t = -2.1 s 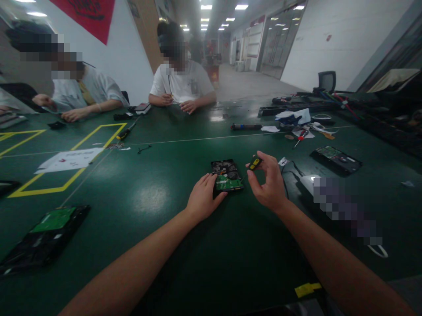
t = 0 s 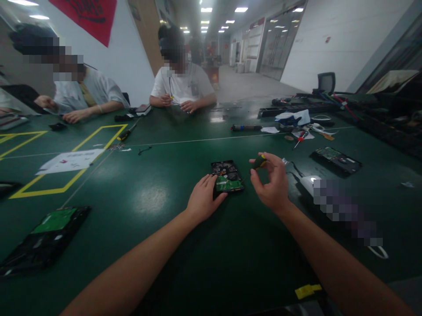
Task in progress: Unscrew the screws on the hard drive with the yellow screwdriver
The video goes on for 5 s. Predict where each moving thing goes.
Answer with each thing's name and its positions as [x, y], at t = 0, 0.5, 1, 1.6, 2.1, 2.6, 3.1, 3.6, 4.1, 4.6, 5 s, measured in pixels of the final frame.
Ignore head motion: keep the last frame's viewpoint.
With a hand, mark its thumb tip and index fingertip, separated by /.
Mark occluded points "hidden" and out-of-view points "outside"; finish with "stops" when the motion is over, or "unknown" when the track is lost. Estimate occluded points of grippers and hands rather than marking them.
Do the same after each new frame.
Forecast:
right hand: [254, 173]/[264, 153] [254, 172]/[262, 153] [254, 171]/[261, 152] [254, 170]/[262, 153] [250, 173]/[257, 154] [249, 174]/[257, 152] stops

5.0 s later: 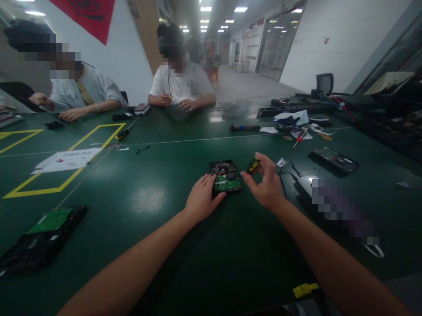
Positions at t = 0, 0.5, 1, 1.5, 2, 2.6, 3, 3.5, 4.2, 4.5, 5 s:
right hand: [245, 175]/[257, 153] [248, 174]/[258, 153] [248, 174]/[256, 153] [246, 175]/[255, 154] [248, 174]/[256, 153] [247, 174]/[258, 151] [250, 173]/[260, 149] [252, 171]/[261, 149] [254, 172]/[260, 151] [252, 172]/[260, 153] [250, 172]/[261, 153]

